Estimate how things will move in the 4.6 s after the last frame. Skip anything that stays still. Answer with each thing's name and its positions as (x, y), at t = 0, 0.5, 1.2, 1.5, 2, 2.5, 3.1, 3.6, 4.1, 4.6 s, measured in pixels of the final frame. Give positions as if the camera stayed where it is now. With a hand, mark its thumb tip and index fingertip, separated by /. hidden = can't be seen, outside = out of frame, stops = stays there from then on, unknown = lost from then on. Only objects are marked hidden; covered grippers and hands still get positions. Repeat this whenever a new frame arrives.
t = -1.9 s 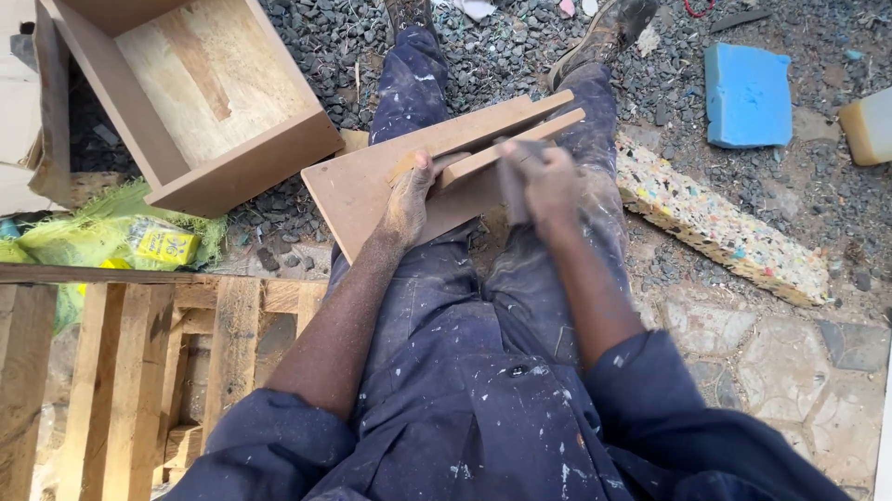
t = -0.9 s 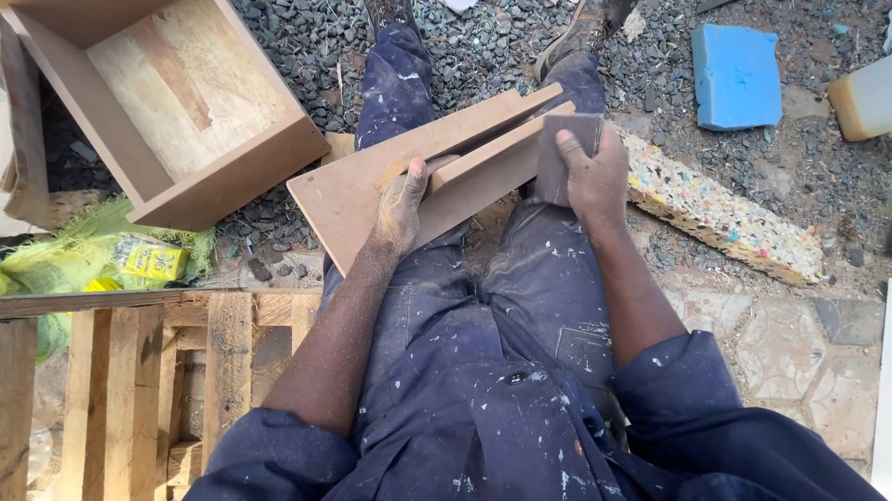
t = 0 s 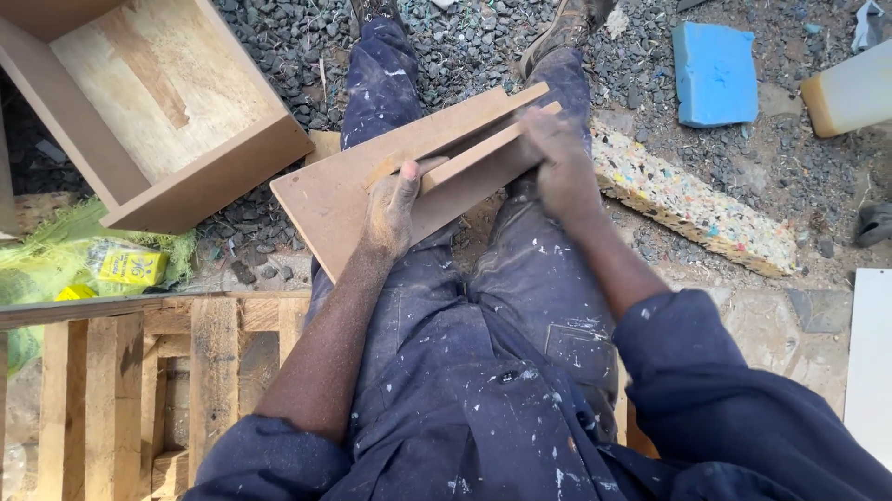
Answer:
brown MDF board with two upright panels: (418, 178) (414, 177) (419, 173) (421, 170) (422, 171) (429, 165) (431, 170) (432, 169) stops
dark folded sandpaper: (537, 139) (494, 187) (486, 169) (545, 125) (506, 163) (478, 180) (523, 150) (584, 130) (585, 120) (470, 170)
left hand: (410, 164)/(444, 161) (438, 189)/(439, 165) (440, 187)/(439, 163) (437, 189)/(436, 164) (439, 189)/(439, 164) (440, 188)/(443, 163) (426, 171)/(438, 161) (422, 170)/(433, 164) (426, 170)/(433, 165) (431, 171)/(441, 168)
right hand: (545, 150)/(513, 117) (500, 197)/(472, 176) (513, 158)/(501, 127) (555, 126)/(539, 101) (520, 181)/(511, 128) (483, 188)/(469, 147) (539, 150)/(534, 105) (573, 127)/(586, 98) (587, 111)/(575, 101) (476, 173)/(449, 154)

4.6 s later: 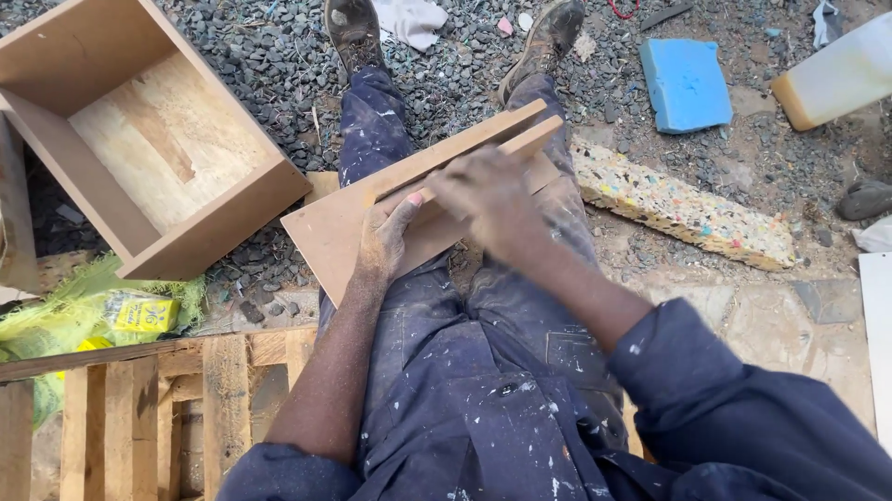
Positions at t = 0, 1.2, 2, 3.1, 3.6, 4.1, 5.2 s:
dark folded sandpaper: (453, 192) (537, 125) (467, 157) (517, 128) (525, 124) (485, 142) (448, 163)
left hand: (417, 198)/(426, 194) (391, 176)/(410, 206) (389, 175)/(400, 224) (360, 178)/(406, 197) (371, 172)/(403, 224) (369, 170)/(396, 223) (393, 178)/(406, 199)
right hand: (459, 194)/(431, 180) (550, 130)/(536, 117) (480, 153)/(456, 156) (526, 127)/(516, 128) (534, 129)/(528, 119) (487, 140)/(484, 132) (466, 164)/(456, 167)

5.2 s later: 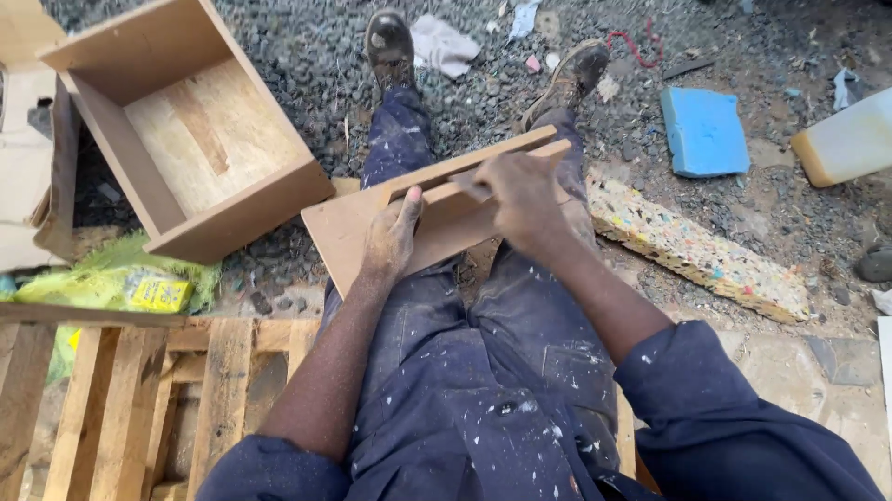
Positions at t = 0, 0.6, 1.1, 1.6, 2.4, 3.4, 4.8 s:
brown MDF board with two upright panels: (435, 209) (415, 218) (431, 215) (431, 214) (430, 210) (434, 215) (442, 214)
dark folded sandpaper: (471, 182) (489, 210) (431, 227) (432, 224) (432, 209) (526, 161) (430, 233)
left hand: (417, 192)/(427, 214) (386, 162)/(418, 216) (401, 177)/(441, 192) (406, 188)/(443, 201) (399, 181)/(432, 197) (392, 197)/(419, 209) (421, 198)/(436, 234)
right hand: (488, 185)/(478, 187) (490, 205)/(497, 169) (420, 237)/(440, 219) (423, 229)/(442, 218) (422, 217)/(442, 203) (500, 160)/(516, 155) (425, 239)/(428, 229)

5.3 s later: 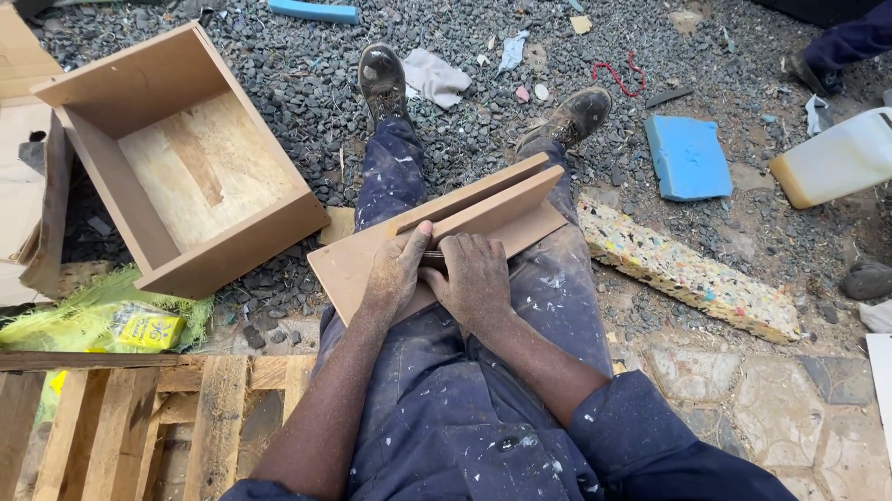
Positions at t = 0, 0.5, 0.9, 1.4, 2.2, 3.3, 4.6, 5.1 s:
dark folded sandpaper: (433, 259) (434, 246) (430, 251) (449, 225) (422, 262) (428, 256) stops
left hand: (428, 227)/(440, 248) (409, 209)/(435, 248) (404, 207)/(420, 222) (393, 206)/(430, 223) (400, 213)/(431, 227) (409, 217)/(439, 226) stops
right hand: (423, 274)/(443, 255) (421, 256)/(456, 251) (426, 262)/(452, 259) (425, 227)/(471, 236) (416, 277)/(443, 269) (415, 263)/(441, 270) (423, 266)/(450, 261) (420, 255)/(447, 256)

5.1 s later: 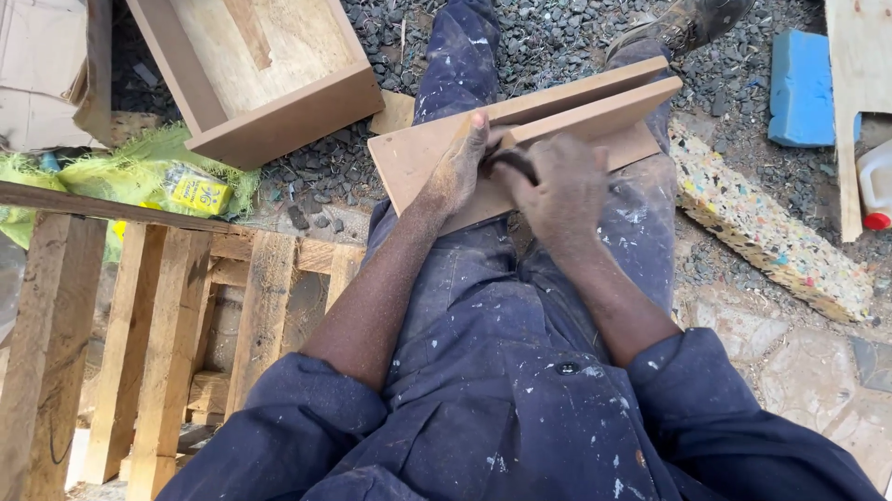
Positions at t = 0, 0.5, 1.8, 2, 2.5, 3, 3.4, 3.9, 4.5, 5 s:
dark folded sandpaper: (511, 166) (514, 165) (510, 172) (505, 171) (530, 156) (509, 169) (519, 164) (519, 172) (541, 174) (538, 191)
left hand: (491, 116)/(524, 136) (489, 121)/(521, 136) (498, 119)/(523, 140) (493, 116)/(521, 138) (496, 112)/(518, 139) (493, 112)/(519, 136) (495, 115)/(518, 145) (497, 120)/(511, 142) (497, 141)/(506, 142) (476, 121)/(453, 121)
right hand: (495, 162)/(526, 168) (495, 173)/(529, 177) (492, 178)/(517, 182) (490, 181)/(512, 181) (509, 151)/(538, 163) (490, 179)/(514, 172) (497, 163)/(525, 177) (494, 180)/(532, 182) (523, 188)/(552, 150) (527, 197)/(548, 169)

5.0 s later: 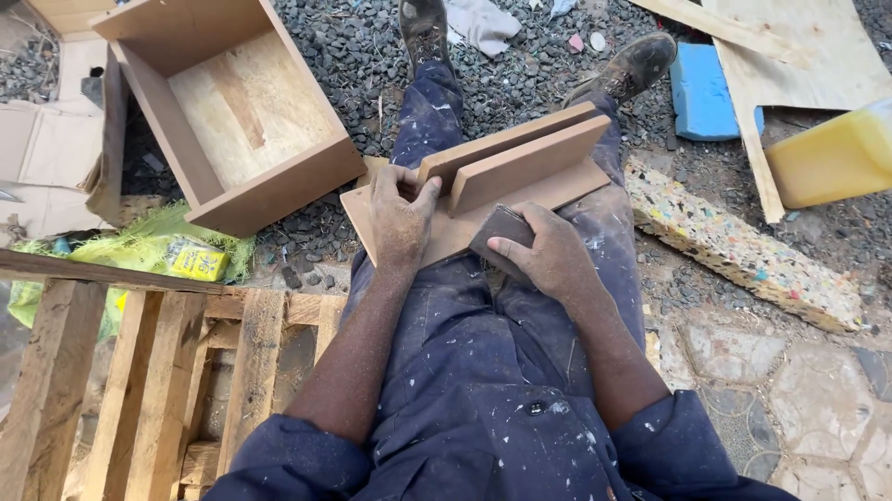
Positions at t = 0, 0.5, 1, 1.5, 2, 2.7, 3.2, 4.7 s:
brown MDF board with two upright panels: (478, 192) (474, 189) (494, 201) (468, 174) (441, 185) (459, 184) (523, 198) (508, 213)
dark folded sandpaper: (500, 239) (494, 243) (530, 235) (521, 246) (503, 251) (590, 214) (653, 231) (607, 227)
left hand: (438, 184)/(417, 186) (445, 180)/(433, 161) (490, 190)/(472, 200) (457, 171)/(440, 141) (452, 154)/(443, 151) (479, 206)/(467, 165) (592, 211)/(570, 183) (586, 218)/(567, 196)
right hand: (490, 246)/(508, 218) (482, 237)/(499, 214) (545, 207)/(545, 216) (537, 220)/(539, 229) (512, 229)/(516, 235) (607, 203)/(610, 204) (656, 225)/(674, 217) (592, 262)/(615, 207)

